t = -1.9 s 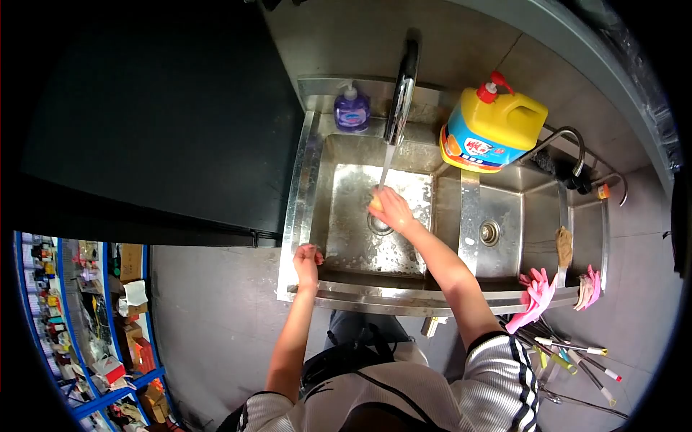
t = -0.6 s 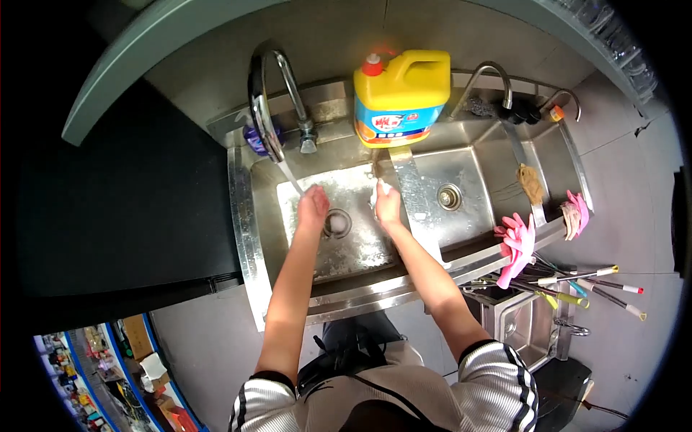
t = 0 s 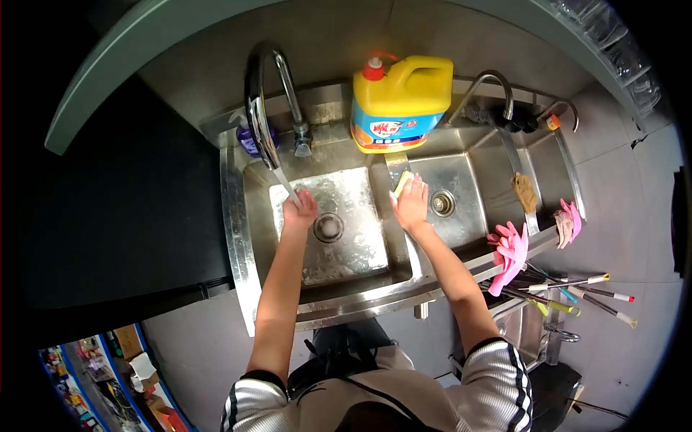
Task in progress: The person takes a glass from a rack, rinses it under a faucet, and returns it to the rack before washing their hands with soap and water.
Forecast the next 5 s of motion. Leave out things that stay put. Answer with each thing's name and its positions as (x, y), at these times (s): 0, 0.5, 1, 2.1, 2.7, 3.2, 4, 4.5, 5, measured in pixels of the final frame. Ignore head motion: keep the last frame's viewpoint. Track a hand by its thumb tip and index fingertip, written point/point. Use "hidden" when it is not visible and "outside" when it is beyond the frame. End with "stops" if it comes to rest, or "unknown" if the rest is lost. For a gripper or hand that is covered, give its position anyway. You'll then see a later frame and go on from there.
left hand: (292, 193)/(301, 189) (298, 197)/(301, 197) (288, 215)/(296, 211) (310, 182)/(316, 181) (329, 186)/(328, 188) (308, 182)/(308, 193) (256, 274)/(269, 276) (310, 195)/(307, 195) (288, 188)/(290, 179)
right hand: (391, 195)/(411, 174) (415, 222)/(429, 206) (294, 195)/(292, 199) (300, 190)/(302, 189) (378, 237)/(376, 232) (317, 205)/(310, 209) (272, 197)/(276, 198) (290, 208)/(286, 204) (294, 175)/(284, 179)

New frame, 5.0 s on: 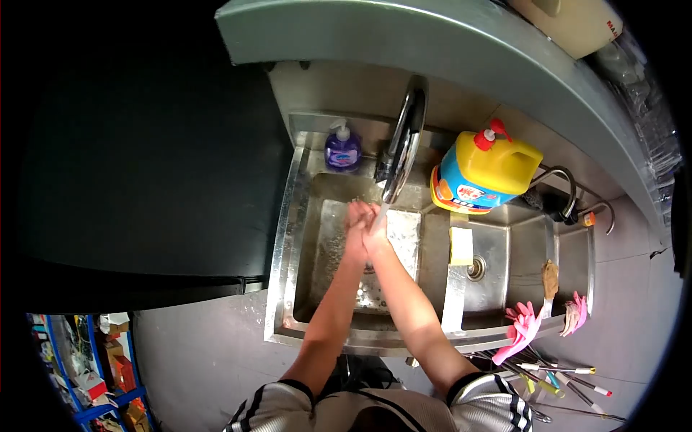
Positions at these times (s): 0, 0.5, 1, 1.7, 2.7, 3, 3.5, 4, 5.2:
left hand: (360, 213)/(363, 204) (370, 204)/(377, 200) (360, 213)/(369, 211) (366, 213)/(372, 212) (369, 230)/(370, 237) (324, 134)/(330, 147) (340, 117)/(336, 131) (315, 166)/(321, 170) (466, 271)/(456, 281)
right hand: (368, 202)/(357, 203) (371, 205)/(372, 202) (354, 209)/(355, 213) (356, 198)/(354, 202) (408, 250)/(408, 246) (407, 255)/(404, 254) (415, 257)/(409, 258) (426, 270)/(420, 271) (455, 271)/(439, 254)

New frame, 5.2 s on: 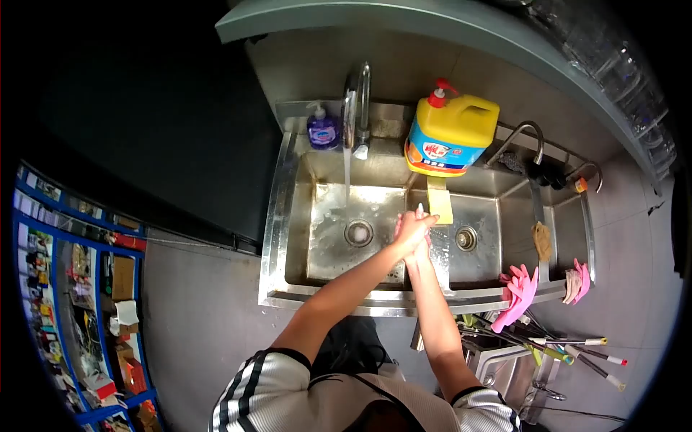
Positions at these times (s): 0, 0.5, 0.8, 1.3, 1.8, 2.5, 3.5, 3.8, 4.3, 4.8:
left hand: (435, 215)/(428, 227) (354, 196)/(354, 191) (322, 195)/(331, 192) (356, 187)/(363, 186) (340, 185)/(351, 183) (338, 192)/(349, 189) (350, 187)/(357, 194) (330, 186)/(336, 182) (348, 190)/(352, 187) (356, 193)/(361, 195)
right hand: (419, 209)/(404, 198) (355, 183)/(349, 187) (340, 178)/(336, 181) (350, 188)/(357, 188) (328, 198)/(336, 193) (336, 200)/(340, 201) (346, 198)/(347, 198) (342, 187)/(338, 184) (336, 172)/(337, 177) (351, 206)/(356, 205)

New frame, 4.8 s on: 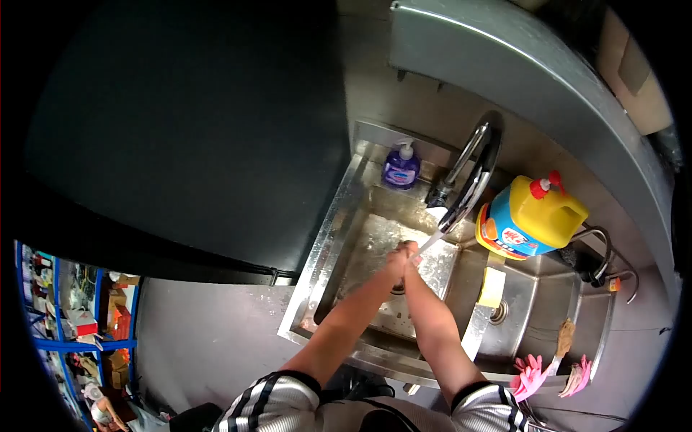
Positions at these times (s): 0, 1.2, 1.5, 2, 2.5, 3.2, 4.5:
left hand: (415, 248)/(418, 249) (410, 238)/(409, 236) (396, 231)/(404, 231) (404, 239)/(407, 241) (394, 259)/(397, 264) (414, 242)/(410, 249) (400, 233)/(409, 235)
right hand: (400, 249)/(404, 249) (421, 232)/(407, 233) (409, 229)/(400, 228) (395, 237)/(392, 242) (398, 231)/(395, 233) (403, 276)/(406, 270) (400, 253)/(408, 241)

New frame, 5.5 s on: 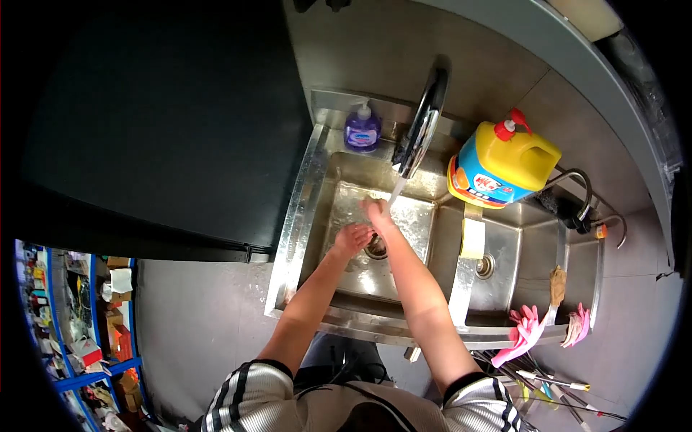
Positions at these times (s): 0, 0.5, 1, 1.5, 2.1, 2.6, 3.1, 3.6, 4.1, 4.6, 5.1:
left hand: (353, 222)/(364, 226) (363, 223)/(369, 225) (403, 199)/(402, 205) (388, 200)/(398, 204) (376, 199)/(385, 195) (377, 204)/(381, 197) (394, 209)/(398, 210) (366, 210)/(378, 209) (368, 211)/(376, 215) (370, 210)/(380, 209) (395, 203)/(397, 204)
right hand: (369, 198)/(363, 205) (367, 190)/(365, 196) (413, 201)/(406, 204) (389, 199)/(385, 194) (374, 195)/(375, 197) (383, 184)/(373, 187) (373, 212)/(376, 211) (375, 203)/(372, 206) (369, 193)/(363, 208) (372, 198)/(374, 201) (413, 173)/(420, 176)

